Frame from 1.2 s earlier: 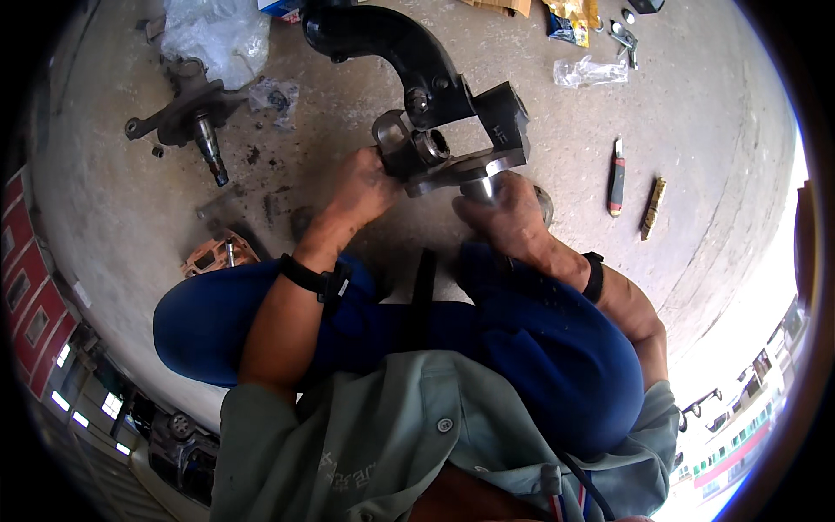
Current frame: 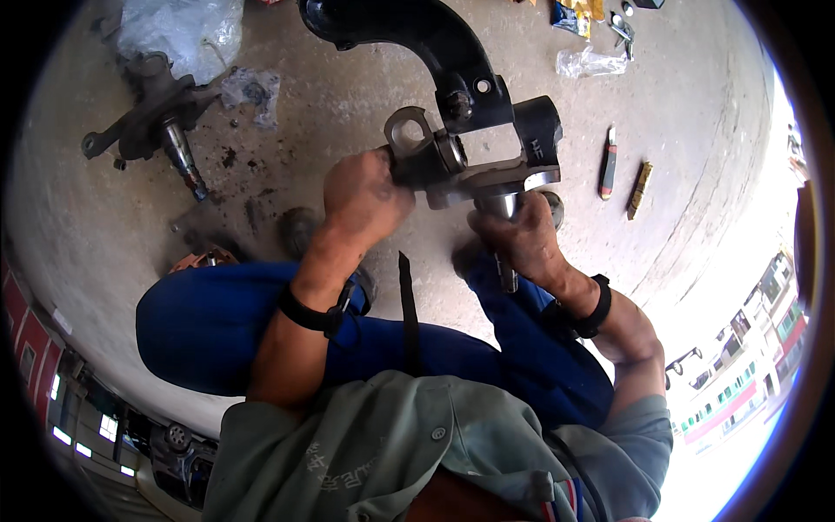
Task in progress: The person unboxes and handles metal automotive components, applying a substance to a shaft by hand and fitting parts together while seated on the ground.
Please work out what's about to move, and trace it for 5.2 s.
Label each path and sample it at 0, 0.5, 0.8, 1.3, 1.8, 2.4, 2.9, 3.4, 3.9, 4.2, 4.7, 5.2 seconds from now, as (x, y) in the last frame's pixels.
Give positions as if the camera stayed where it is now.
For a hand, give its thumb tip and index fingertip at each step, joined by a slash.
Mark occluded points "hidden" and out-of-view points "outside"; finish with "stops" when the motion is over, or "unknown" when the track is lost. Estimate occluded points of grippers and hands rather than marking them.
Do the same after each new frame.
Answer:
steering knuckle with shiny spindle: (491, 181) (485, 184) (479, 180) (477, 167) (477, 160) (471, 149) stops
left hand: (402, 184)/(395, 174) (387, 189)/(384, 176) (380, 176)/(381, 162) (382, 166)/(379, 157) (371, 165)/(370, 154) (365, 146)/(366, 136) (368, 148)/(365, 137) (370, 153)/(368, 143) (371, 153)/(369, 137) (376, 149)/(374, 132) stops
right hand: (475, 217)/(478, 215) (463, 226)/(471, 222) (455, 230)/(458, 220) (457, 212)/(471, 205) (462, 200)/(466, 200) (455, 181)/(452, 169) (451, 177)/(454, 179) (456, 182)/(456, 188) (458, 188)/(459, 187) (456, 188)/(463, 193) stops

